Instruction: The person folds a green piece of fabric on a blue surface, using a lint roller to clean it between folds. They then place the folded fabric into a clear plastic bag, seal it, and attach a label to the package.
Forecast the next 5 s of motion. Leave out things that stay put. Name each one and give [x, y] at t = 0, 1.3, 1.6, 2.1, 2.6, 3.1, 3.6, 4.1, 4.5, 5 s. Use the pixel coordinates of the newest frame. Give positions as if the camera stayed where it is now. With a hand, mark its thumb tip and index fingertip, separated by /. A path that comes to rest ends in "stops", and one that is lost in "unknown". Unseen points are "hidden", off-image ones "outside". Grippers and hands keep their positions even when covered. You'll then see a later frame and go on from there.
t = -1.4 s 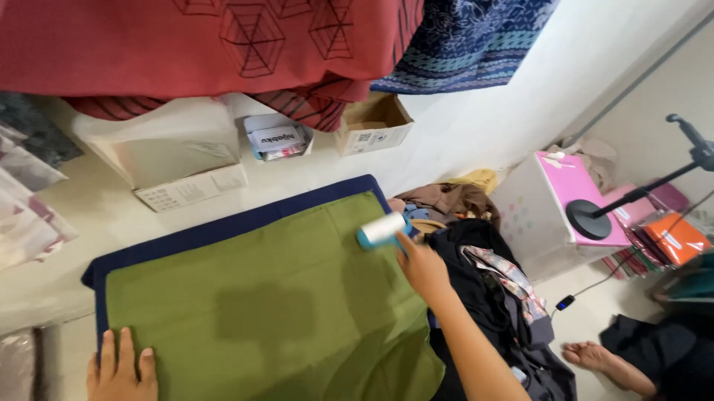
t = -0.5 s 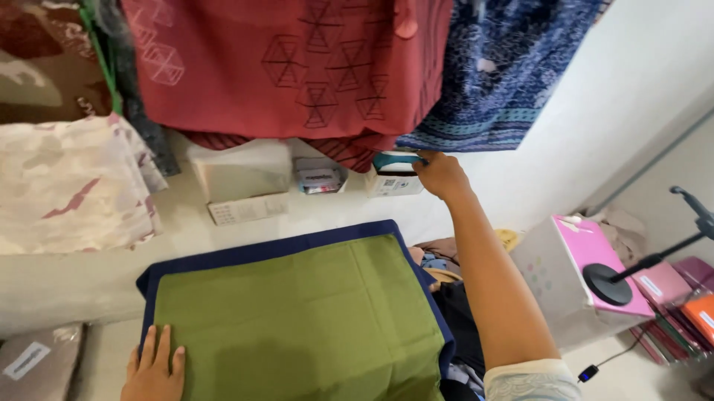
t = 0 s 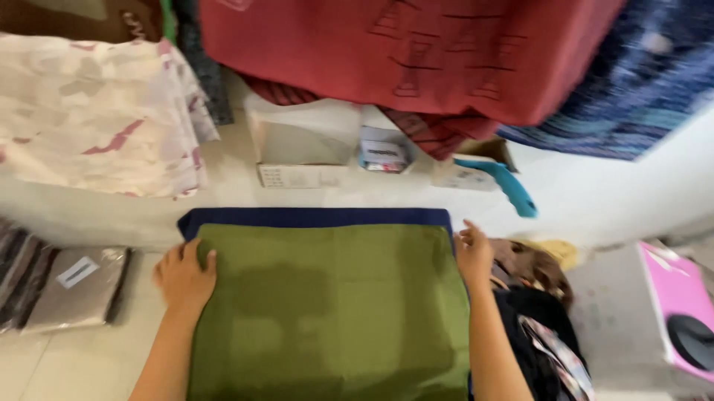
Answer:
olive green fabric: [330, 312] [330, 385] outside outside [325, 399] outside [343, 319] [329, 306] [323, 310] [322, 308]
left hand: [213, 254]/[199, 241] [149, 358]/[150, 356] outside outside [196, 347]/[189, 334] outside [178, 212]/[180, 216] [225, 225]/[214, 228] [182, 267]/[161, 294] [178, 375]/[160, 390]
right hand: [456, 236]/[464, 222] [516, 333]/[512, 318] [518, 398]/[512, 386] outside/[476, 386] [464, 327]/[464, 315] [539, 365]/[537, 368] [507, 219]/[510, 224] [449, 231]/[456, 239] [483, 261]/[484, 263] [480, 354]/[488, 365]

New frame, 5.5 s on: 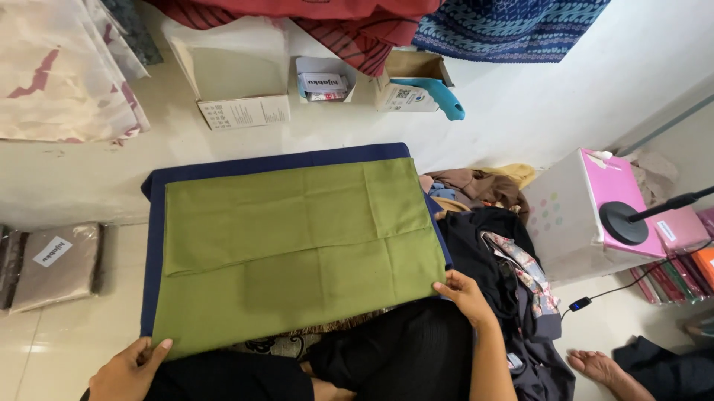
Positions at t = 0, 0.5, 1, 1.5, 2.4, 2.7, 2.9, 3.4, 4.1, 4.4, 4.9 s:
blue lint roller: [433, 88] [433, 88] [433, 88] [433, 88] [433, 88] [433, 88] [433, 88] [433, 88] [414, 80] [433, 77] [222, 220]
left hand: [167, 345]/[148, 370] [172, 349]/[150, 347] [191, 285]/[196, 261] [168, 242]/[184, 231] [157, 260]/[167, 233] [156, 272]/[174, 243] [171, 253]/[186, 227] [207, 214]/[191, 192] [201, 205]/[175, 186] [122, 244]/[106, 233] [198, 210]/[194, 192]
right hand: [437, 287]/[436, 284] [446, 284]/[448, 276] [402, 248]/[387, 226] [414, 212]/[400, 206] [412, 219]/[401, 199] [429, 223]/[406, 203] [403, 215]/[385, 187] [380, 179]/[383, 160] [416, 89]/[428, 71] [457, 116]/[460, 85] [267, 221]/[234, 216]

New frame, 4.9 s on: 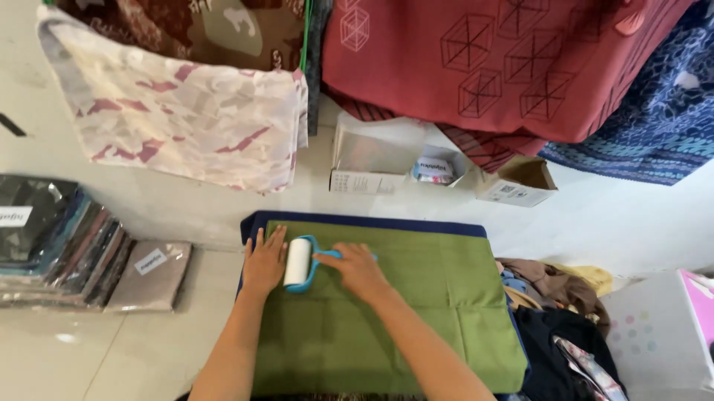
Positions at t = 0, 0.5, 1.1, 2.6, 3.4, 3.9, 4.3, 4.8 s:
blue lint roller: [309, 262] [464, 262] [340, 246] [373, 265] [512, 250] [533, 159] [535, 179] [535, 179]
left hand: [285, 245]/[285, 228] [284, 250]/[282, 231] [287, 250]/[277, 231] [285, 245]/[276, 228] [283, 251]/[272, 227] [288, 245]/[275, 220] [256, 255]/[260, 241] [238, 374]/[219, 384]
right hand: [344, 270]/[318, 260] [502, 268]/[472, 256] [368, 259]/[348, 242] [407, 277]/[381, 259] [559, 270]/[541, 246] [568, 177]/[568, 157] [577, 257]/[587, 238] [517, 363]/[523, 355]

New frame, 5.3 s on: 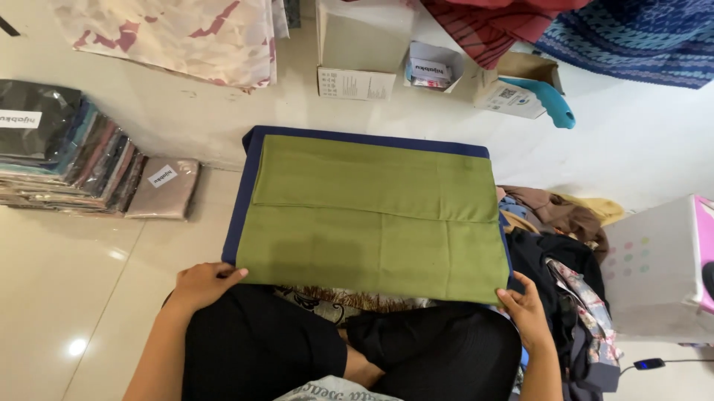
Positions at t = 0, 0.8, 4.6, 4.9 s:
right hand: [501, 294]/[511, 275] [504, 304]/[506, 312] [499, 294]/[503, 299] [511, 293]/[509, 309]

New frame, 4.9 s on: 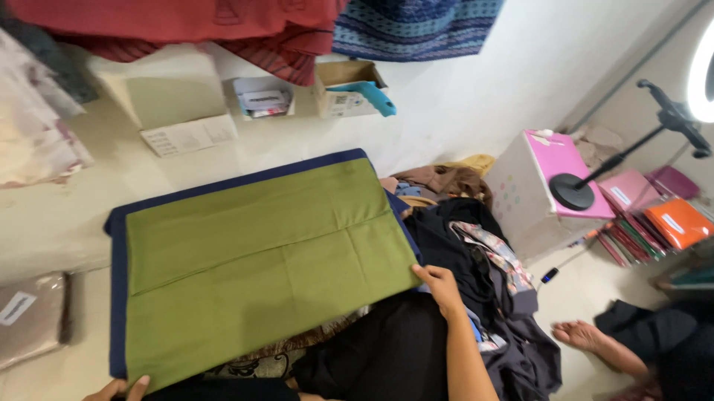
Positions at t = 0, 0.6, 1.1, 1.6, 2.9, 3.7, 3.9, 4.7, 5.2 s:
olive green fabric: [266, 265] [269, 259] [258, 237] [257, 225] stops
right hand: [415, 269]/[419, 283] [423, 277]/[417, 273] [421, 232]/[418, 229] [361, 162]/[366, 168] [331, 181]/[332, 169] [332, 186]/[338, 170] [300, 186]/[297, 179] [263, 201]/[259, 184] [331, 190]/[336, 170]

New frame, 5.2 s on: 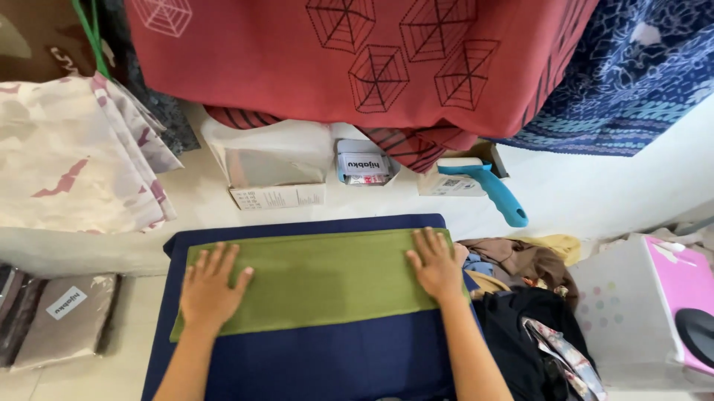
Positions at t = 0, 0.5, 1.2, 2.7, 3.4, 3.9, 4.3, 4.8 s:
blue lint roller: [482, 177] [482, 177] [482, 177] [403, 266] [266, 261] [443, 246] [392, 235] [476, 272]
left hand: [247, 272]/[231, 246] [232, 276]/[204, 249] [211, 291]/[204, 270] [213, 309]/[202, 282] [228, 276]/[221, 253] [231, 280]/[220, 252] stops
right hand: [406, 255]/[415, 231] [366, 298]/[371, 265] [508, 190]/[522, 182] [443, 266]/[410, 259] [303, 264]/[273, 252] [482, 255]/[450, 235] [427, 246]/[406, 225] [499, 307]/[492, 276]

